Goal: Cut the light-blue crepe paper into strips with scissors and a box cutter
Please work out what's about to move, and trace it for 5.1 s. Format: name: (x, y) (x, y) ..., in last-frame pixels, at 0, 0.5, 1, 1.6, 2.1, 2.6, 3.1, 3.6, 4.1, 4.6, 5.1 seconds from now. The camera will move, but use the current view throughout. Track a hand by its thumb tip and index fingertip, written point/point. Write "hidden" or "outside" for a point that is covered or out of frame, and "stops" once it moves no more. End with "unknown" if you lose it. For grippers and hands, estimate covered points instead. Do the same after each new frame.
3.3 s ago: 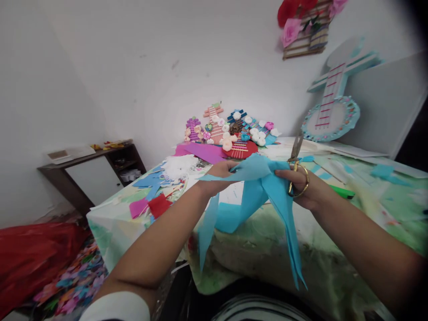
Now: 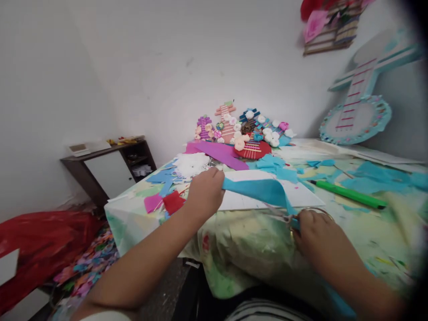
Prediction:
light-blue crepe paper sheet: (274, 193) (284, 188) (272, 208) (269, 209) (273, 209) (268, 208) (257, 208) (257, 197) (254, 187) (250, 186) (257, 190)
gold-handled scissors: (292, 220) (327, 202) (322, 219) (332, 213) (317, 198) (305, 218) (291, 209) (277, 187) (267, 172) (258, 171) (258, 172)
left hand: (219, 183)/(221, 183) (195, 192)/(197, 184) (242, 212)/(240, 197) (242, 218)/(240, 218) (241, 210)/(243, 205) (235, 213)/(236, 215) (234, 200)/(232, 206) (226, 184)/(222, 186) (233, 177)/(232, 173) (232, 175)/(229, 177) (246, 207)/(245, 190)
right hand: (297, 226)/(298, 227) (328, 209)/(329, 204) (318, 226)/(322, 220) (329, 222)/(331, 218) (311, 209)/(320, 206) (311, 225)/(310, 227) (292, 213)/(292, 209) unknown

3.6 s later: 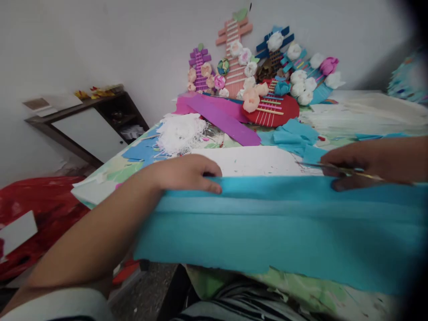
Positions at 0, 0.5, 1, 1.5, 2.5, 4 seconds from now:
light-blue crepe paper sheet: (274, 223) (266, 181) (260, 173) (269, 184) (263, 215) (273, 203)
gold-handled scissors: (306, 190) (292, 158) (275, 151) (276, 155) (240, 182) (289, 150)
left hand: (221, 190)/(214, 189) (236, 163)/(234, 155) (234, 159)/(230, 159) (250, 220)/(252, 186) (253, 256)/(256, 210) (248, 232)/(248, 195)

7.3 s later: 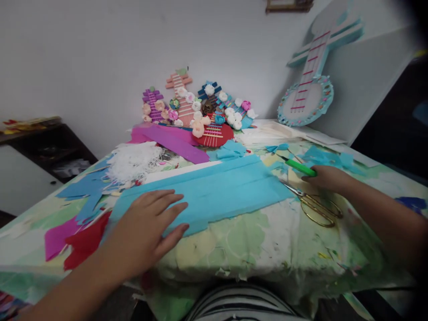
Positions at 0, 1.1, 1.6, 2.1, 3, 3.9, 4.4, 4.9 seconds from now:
light-blue crepe paper sheet: (204, 193) (204, 193) (209, 191) (213, 186) (219, 186) (216, 189) (227, 185) (205, 185)
green box cutter: (301, 168) (288, 162) hidden hidden (206, 136) (300, 182) hidden hidden
pale yellow square card: hidden hidden hidden hidden (175, 194) (120, 218) (84, 233) (62, 228)
left hand: (184, 224)/(188, 207) (172, 240)/(174, 221) (180, 227)/(179, 200) (209, 215)/(204, 192) (171, 181)/(176, 182) unknown
right hand: (302, 176)/(310, 178) (292, 171)/(297, 171) unknown

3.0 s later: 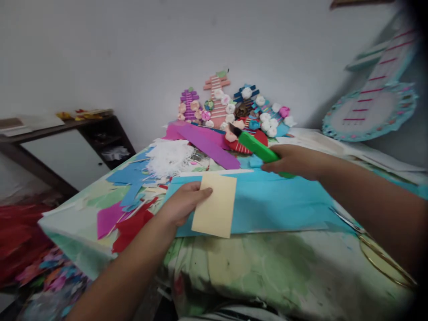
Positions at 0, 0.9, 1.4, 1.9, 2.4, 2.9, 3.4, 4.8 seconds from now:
light-blue crepe paper sheet: (261, 203) (249, 203) (259, 198) (242, 198) (238, 198) (238, 198) (238, 200) (250, 191)
green box cutter: (259, 149) (372, 222) hidden hidden hidden hidden hidden hidden
pale yellow square card: (215, 205) (163, 219) (132, 227) (116, 218) (113, 224) (141, 214) (192, 197) (208, 208)
right hand: (262, 170)/(267, 168) (248, 189)/(254, 176) (248, 187)/(255, 174) (185, 213)/(192, 186) (187, 215)/(192, 188) (182, 203)/(191, 179) (188, 187)/(191, 179) (203, 197)/(205, 190)

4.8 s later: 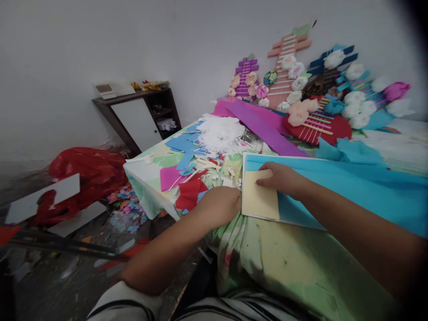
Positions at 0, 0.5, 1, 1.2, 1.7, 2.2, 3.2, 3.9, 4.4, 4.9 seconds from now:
light-blue crepe paper sheet: (331, 192) (325, 191) (324, 192) (324, 192) (322, 191) (321, 188) (321, 190) (342, 191) stops
left hand: (240, 199)/(236, 206) (239, 198)/(240, 200) (229, 199)/(233, 195) (231, 198)/(232, 198) (241, 199)/(239, 200) (240, 197)/(238, 202) (242, 197)/(237, 204) (255, 203)/(250, 197) (261, 204)/(259, 194) (264, 207)/(262, 195)

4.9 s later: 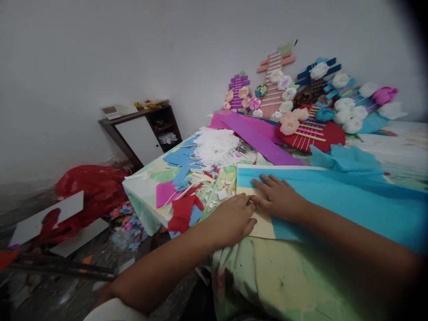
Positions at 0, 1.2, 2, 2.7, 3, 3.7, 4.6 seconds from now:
light-blue crepe paper sheet: (328, 201) (319, 200) (317, 198) (311, 202) stops
pale yellow square card: (257, 214) hidden (251, 198) (249, 207) (251, 211) stops
left hand: (256, 222)/(256, 209) (229, 208)/(237, 202) (237, 215)/(239, 210) (230, 215)/(239, 210) (230, 215)/(239, 210) (231, 211)/(238, 200) (231, 212)/(237, 205)

